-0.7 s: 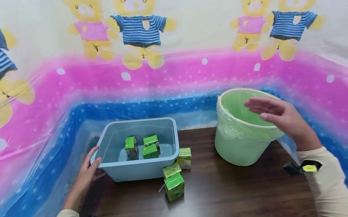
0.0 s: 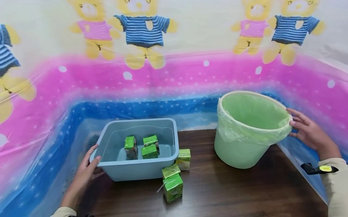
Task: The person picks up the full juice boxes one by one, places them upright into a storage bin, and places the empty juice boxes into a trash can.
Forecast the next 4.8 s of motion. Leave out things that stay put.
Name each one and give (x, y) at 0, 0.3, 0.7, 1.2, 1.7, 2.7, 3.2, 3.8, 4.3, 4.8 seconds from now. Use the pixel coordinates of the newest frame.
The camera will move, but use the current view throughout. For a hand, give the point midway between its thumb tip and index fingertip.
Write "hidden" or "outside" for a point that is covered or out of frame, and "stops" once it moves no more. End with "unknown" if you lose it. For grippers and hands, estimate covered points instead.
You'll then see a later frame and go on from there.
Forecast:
green juice box with straw: (173, 187) (173, 187) (173, 187) (173, 187) (173, 187) (175, 190) (179, 190) (198, 128) (230, 91) (249, 92)
left hand: (99, 147) (99, 147) (90, 144) (108, 160) (155, 185) (170, 182) (173, 181) (190, 125) (220, 84) (241, 85)

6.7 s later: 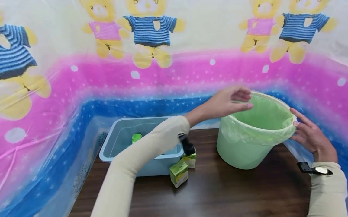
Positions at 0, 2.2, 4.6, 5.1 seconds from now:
yellow and green juice box: (179, 174) (181, 174) (231, 146) (237, 99)
left hand: (244, 100) (175, 169) (218, 137) (223, 92)

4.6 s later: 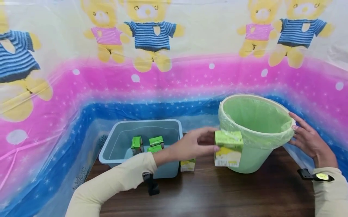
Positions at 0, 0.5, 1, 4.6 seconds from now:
yellow and green juice box: (228, 149) (234, 102) (249, 94) hidden
left hand: (216, 139) (222, 95) (238, 88) (195, 152)

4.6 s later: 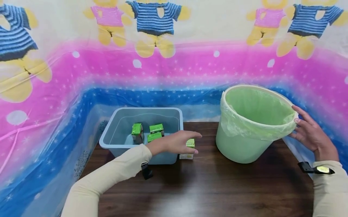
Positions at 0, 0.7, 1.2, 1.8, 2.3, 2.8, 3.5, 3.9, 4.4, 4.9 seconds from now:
yellow and green juice box: (187, 149) (186, 151) (194, 151) (211, 135) (203, 134) (214, 123) (246, 97) (257, 94) hidden hidden
left hand: (195, 143) (193, 144) (192, 143) (198, 124) (198, 119) (208, 108) (241, 82) (252, 80) (248, 81) (243, 84)

